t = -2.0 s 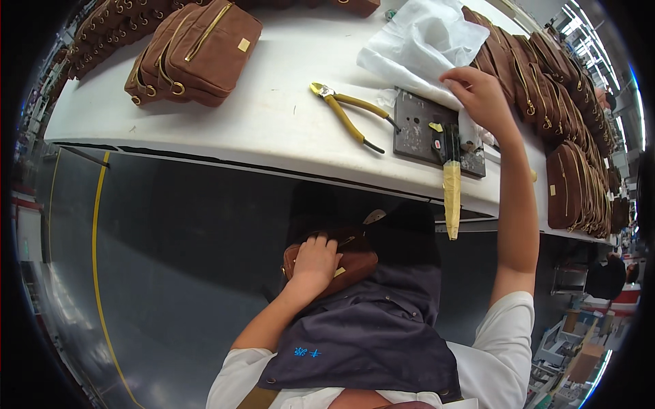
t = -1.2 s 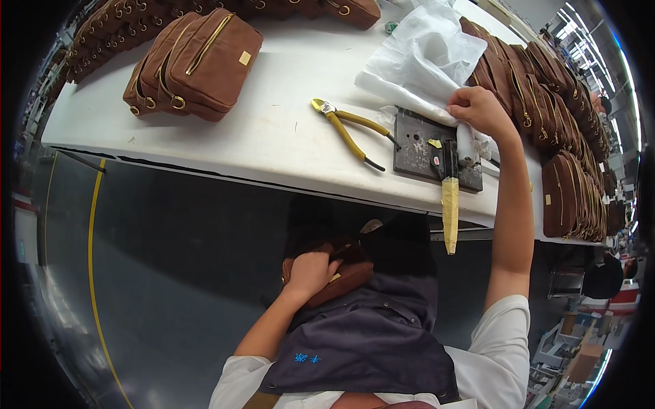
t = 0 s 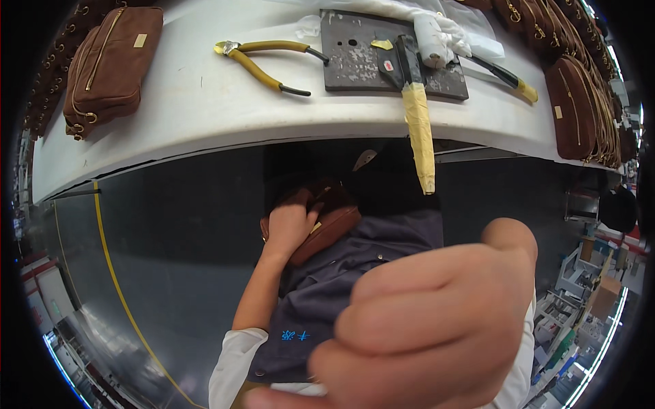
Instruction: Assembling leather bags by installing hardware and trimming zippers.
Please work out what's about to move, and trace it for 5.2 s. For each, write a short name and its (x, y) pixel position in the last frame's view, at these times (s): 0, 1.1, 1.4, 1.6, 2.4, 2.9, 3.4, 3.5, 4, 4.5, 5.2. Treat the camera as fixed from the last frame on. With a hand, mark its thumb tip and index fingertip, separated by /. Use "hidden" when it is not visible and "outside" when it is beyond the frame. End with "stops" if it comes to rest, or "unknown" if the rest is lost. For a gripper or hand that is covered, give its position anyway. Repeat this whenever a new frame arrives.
brown leather zip bag: (319, 222) (320, 221) (320, 219) (321, 216) (320, 214) (319, 216) (320, 216) (319, 216) (323, 223) (328, 220) (340, 210)
small gold zipper end clip: hidden hidden (445, 84) (445, 84) (448, 85) (449, 88) (447, 91) (447, 91) (376, 218) (371, 219) (378, 222)
left hand: (320, 206)/(309, 201) (320, 206)/(309, 202) (320, 202)/(309, 200) (320, 203)/(310, 200) (320, 200)/(309, 197) (319, 202)/(309, 197) (323, 201)/(313, 193) (324, 207)/(315, 197) (358, 224)/(350, 217) (364, 227)/(357, 227) (383, 230)/(383, 222)
right hand: (335, 372)/(318, 370) (451, 83)/(446, 70) (456, 87)/(452, 71) (458, 89)/(456, 73) (456, 89)/(456, 82) (457, 97)/(459, 87) (449, 100)/(451, 86) (452, 102)/(455, 90) (384, 218)/(382, 213) (379, 215)/(380, 211) (381, 208)/(382, 185)

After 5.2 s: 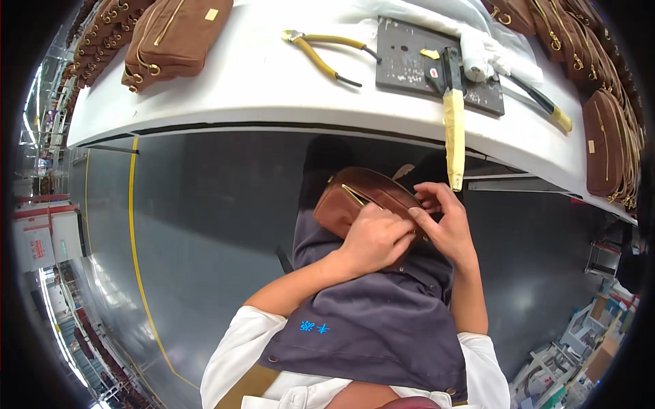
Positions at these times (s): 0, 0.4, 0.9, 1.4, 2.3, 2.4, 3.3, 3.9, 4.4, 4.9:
brown leather zip bag: (370, 208) (395, 196) (437, 203) (436, 190) (434, 192) (433, 193) (415, 177) (427, 180) (425, 179) (421, 177)
small gold zipper end clip: (404, 224) (409, 227) (427, 204) (452, 172) (460, 167) (460, 167) (455, 177) (456, 178) (457, 177) (463, 178)
hammer with white-wrapped head: (501, 67) (501, 67) (501, 67) (501, 67) (501, 67) (501, 67) (501, 67) (501, 67) (497, 66) (540, 147)
left hand: (407, 235)/(409, 227) (405, 232)/(407, 227) (445, 223)/(451, 216) (446, 176)/(445, 169) (446, 173)/(445, 162) (441, 169)/(440, 157) (436, 210)/(464, 189) (439, 210)/(465, 188) (440, 212)/(466, 187) (438, 210)/(471, 184)
right hand: (409, 212)/(414, 191) (414, 194)/(418, 171) (475, 187)/(473, 177) (461, 162)/(458, 156) (462, 162)/(459, 157) (462, 161)/(459, 157) (456, 158)/(455, 154) (466, 152)/(463, 151) (528, 100)/(538, 96) (547, 215)/(535, 206)

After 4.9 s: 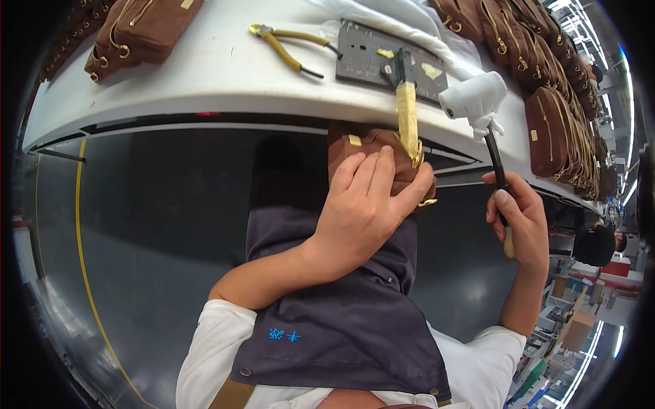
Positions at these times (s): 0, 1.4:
hammer with white-wrapped head: (486, 128) (475, 172)
right hand: (497, 188)/(484, 182) (491, 215)/(497, 183)

